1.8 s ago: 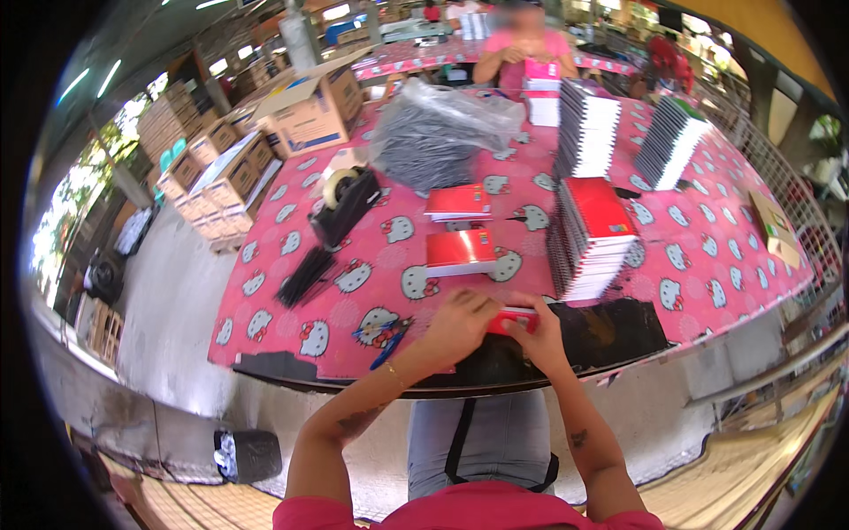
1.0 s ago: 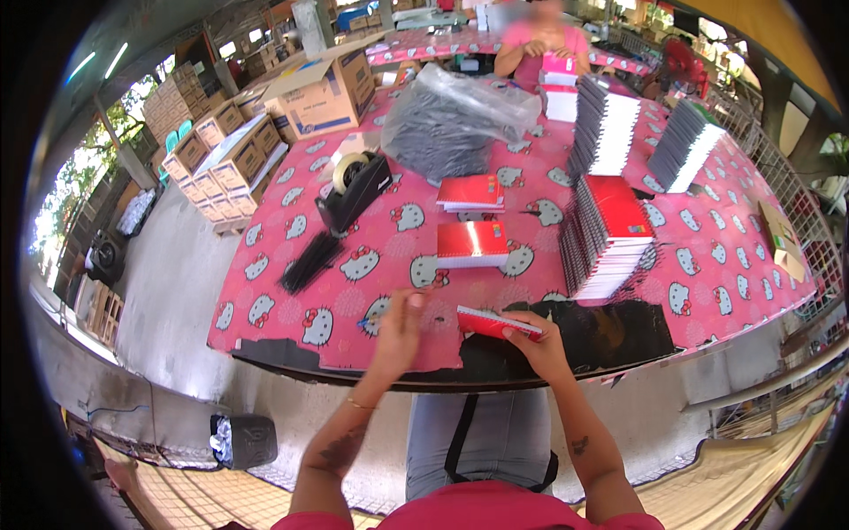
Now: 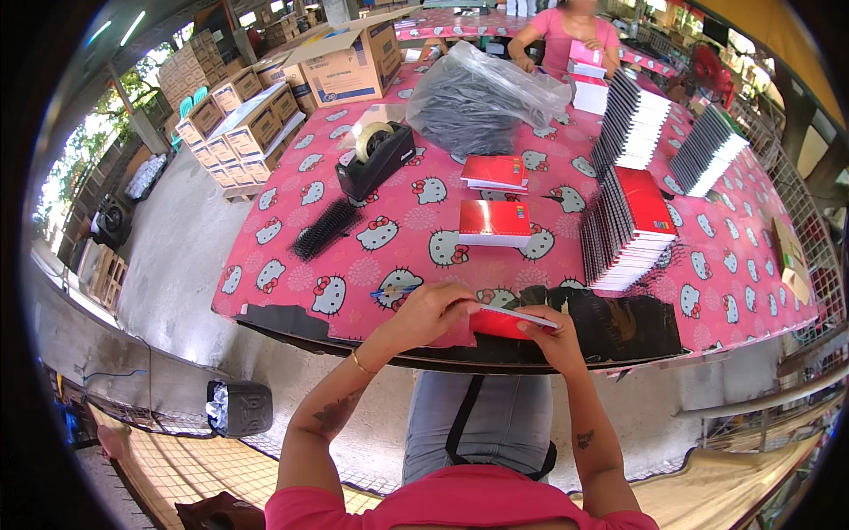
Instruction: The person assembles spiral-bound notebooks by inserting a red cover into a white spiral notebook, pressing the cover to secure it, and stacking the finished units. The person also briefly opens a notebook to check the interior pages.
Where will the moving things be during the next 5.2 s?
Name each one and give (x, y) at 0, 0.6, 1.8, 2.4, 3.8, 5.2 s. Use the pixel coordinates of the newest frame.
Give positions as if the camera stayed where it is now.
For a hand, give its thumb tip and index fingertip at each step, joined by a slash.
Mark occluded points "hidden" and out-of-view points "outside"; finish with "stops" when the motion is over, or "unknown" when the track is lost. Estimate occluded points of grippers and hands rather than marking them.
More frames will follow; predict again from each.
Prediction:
red notebook: (508, 322) (520, 317) (529, 335) (529, 324) (524, 320) (505, 305)
black spiral coil: (462, 302) (493, 285) (473, 303) (526, 317) (481, 290) (502, 296)
left hand: (470, 315)/(473, 295) (505, 355)/(492, 306) (537, 363)/(525, 311) (532, 337)/(519, 301) (532, 360)/(527, 304) (487, 306)/(492, 285)
right hand: (520, 326)/(516, 314) (529, 320)/(527, 304) (517, 343)/(515, 324) (515, 329)/(514, 315) (523, 333)/(517, 311) (518, 308)/(515, 291)

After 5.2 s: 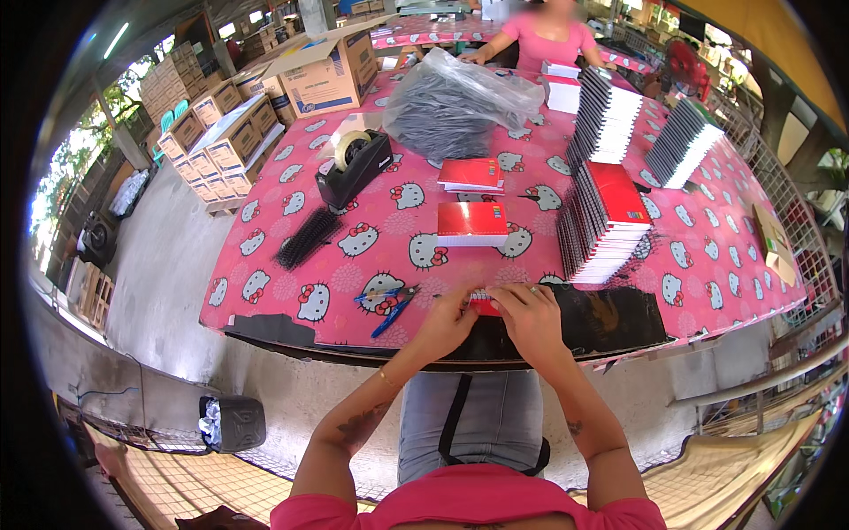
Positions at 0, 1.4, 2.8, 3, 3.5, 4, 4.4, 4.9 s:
red notebook: (486, 303) (622, 180) (619, 189) stops
red notebook: (472, 219) (472, 219) (503, 304) (494, 307) stops
blue-handled pliers: (393, 305) (414, 299) (406, 296) stops
left hand: (467, 305)/(471, 284) (417, 306)/(417, 287) (464, 285)/(470, 263) (348, 240)/(345, 230) (338, 254)/(317, 233) (338, 239)/(333, 227) (405, 284)/(410, 262) (440, 295)/(441, 284)
right hand: (498, 305)/(493, 288) (639, 181)/(641, 172) (510, 307)/(522, 283) (504, 311)/(508, 298) (505, 311)/(505, 299) stops

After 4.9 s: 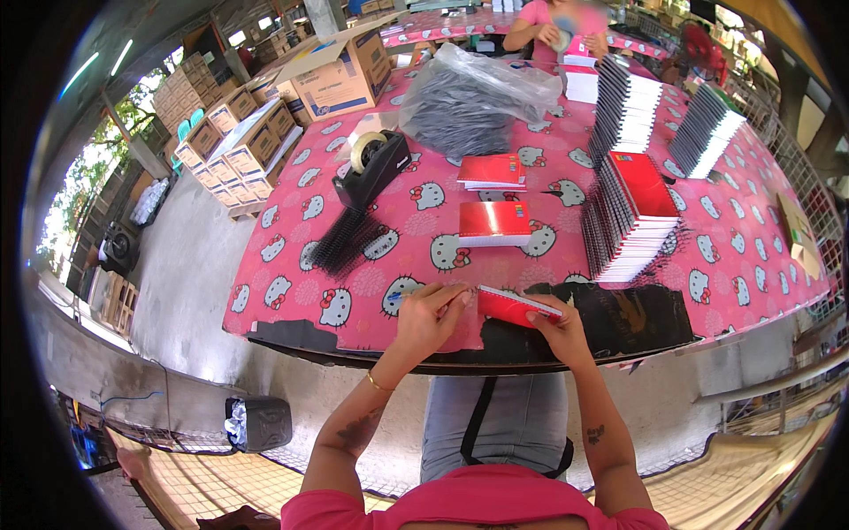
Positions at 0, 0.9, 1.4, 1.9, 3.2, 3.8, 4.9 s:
red notebook: (516, 309) (527, 316) (539, 331) (540, 330) (546, 333) (548, 361) (525, 324)
blue-handled pliers: (401, 297) (401, 297) (401, 297) (401, 297) (401, 297) (401, 297) (496, 338)
black spiral coil: (456, 290) (488, 284) (485, 297) (485, 287) hidden hidden hidden
left hand: (463, 298)/(464, 287) (514, 344)/(493, 291) (523, 357)/(512, 298) (540, 367)/(523, 301) (540, 333)/(546, 312) (548, 340)/(535, 303) (485, 325)/(504, 336)
right hand: (528, 316)/(525, 300) (538, 320)/(536, 303) (545, 331)/(541, 312) (539, 331)/(536, 311) (528, 336)/(528, 318) (563, 335)/(550, 318) (523, 314)/(528, 305)

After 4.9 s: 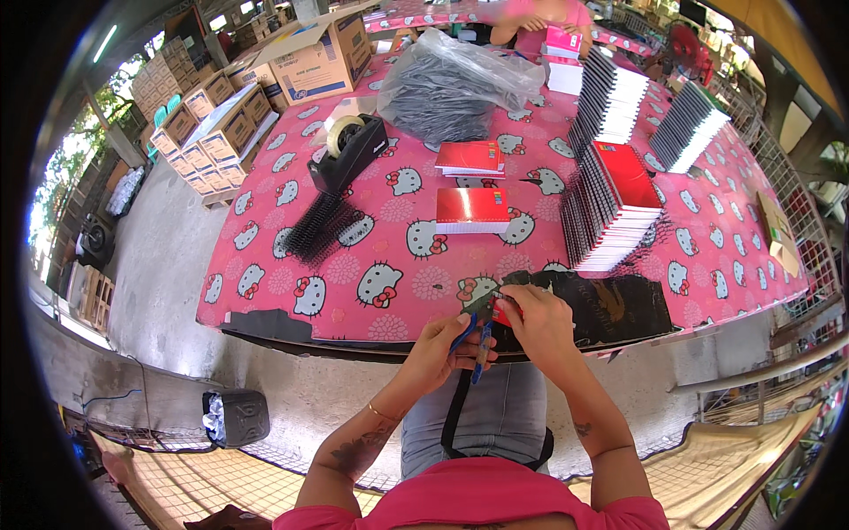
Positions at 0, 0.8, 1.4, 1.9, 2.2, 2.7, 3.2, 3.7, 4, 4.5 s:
red notebook: (504, 313) (570, 238) (630, 174) stops
red notebook: (472, 205) (472, 205) (472, 205) (522, 290) (507, 304) (504, 310) stops
blue-handled pliers: (478, 326) hidden hidden (401, 287) stops
left hand: (464, 313)/(482, 324) (537, 238)/(545, 220) (558, 180)/(549, 162) (495, 276)/(500, 263) (349, 228)/(345, 219) (441, 297)/(443, 282) (442, 297)/(441, 288) (465, 304)/(468, 287) (461, 306)/(467, 292) (457, 296)/(463, 295)
right hand: (502, 302)/(507, 293) (642, 241)/(649, 225) (685, 234)/(688, 216) (529, 299)/(538, 271) (523, 307)/(536, 288) (513, 316)/(513, 300) (514, 318)/(512, 304) (514, 320)/(510, 308) (512, 321)/(509, 307) (508, 327)/(504, 308)

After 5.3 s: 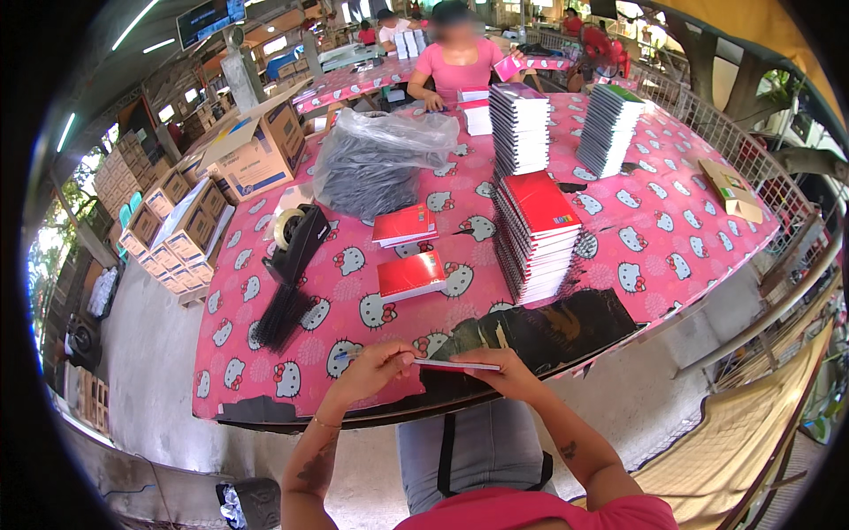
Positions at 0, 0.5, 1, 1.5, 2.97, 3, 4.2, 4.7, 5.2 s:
red notebook: (456, 366) (455, 371) (459, 371) (460, 369) (470, 361) (463, 365) (473, 365) (462, 389) (430, 345)
blue-handled pliers: (348, 356) (348, 356) (348, 356) (348, 356) (348, 356) (348, 356) (348, 356) (348, 356) (396, 373)
black spiral coil: (409, 359) (409, 366) (411, 367) (422, 359) (456, 354) (427, 348) (475, 360) hidden hidden
left hand: (411, 359)/(418, 358) (414, 369)/(418, 362) (420, 372)/(420, 357) (424, 370)/(424, 354) (474, 380)/(442, 331) (480, 402)/(452, 354) (466, 367)/(465, 351) (437, 359)/(423, 330) (391, 367)/(408, 361)
right hand: (469, 372)/(456, 358) (469, 377)/(455, 364) (471, 378)/(459, 364) (472, 371)/(461, 358) (465, 372)/(454, 355) (466, 371)/(455, 352) (478, 375)/(473, 347) (472, 362)/(469, 347) (438, 340)/(434, 329)

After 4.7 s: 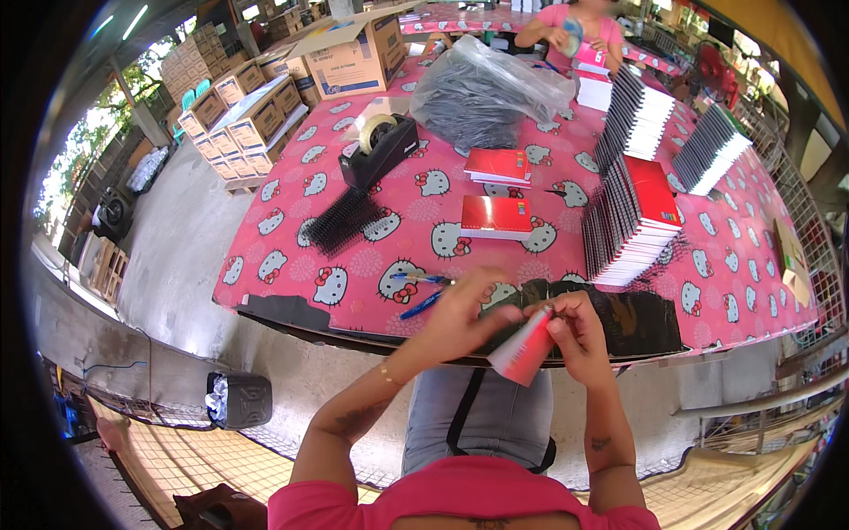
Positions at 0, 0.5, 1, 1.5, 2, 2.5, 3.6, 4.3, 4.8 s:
red notebook: (524, 347) (498, 293) (501, 294) (651, 192) (645, 184) stops
red notebook: (496, 215) (496, 215) (496, 215) (496, 215) (496, 215) (521, 251) (518, 307) stops
blue-handled pliers: (424, 290) (470, 311) (473, 308) (449, 294) (417, 287) stops
left hand: (503, 308)/(499, 275) (449, 303)/(466, 302) (466, 303)/(476, 297) (438, 307)/(435, 284) (463, 259)/(465, 236) (487, 263)/(501, 242) (466, 294)/(467, 283) (473, 291)/(473, 275) (485, 300)/(488, 273)
right hand: (541, 323)/(544, 307) (506, 290)/(507, 278) (508, 291)/(505, 275) (662, 189)/(667, 178) (625, 201)/(644, 175) (550, 282)/(568, 243) (526, 316)/(521, 299) stops

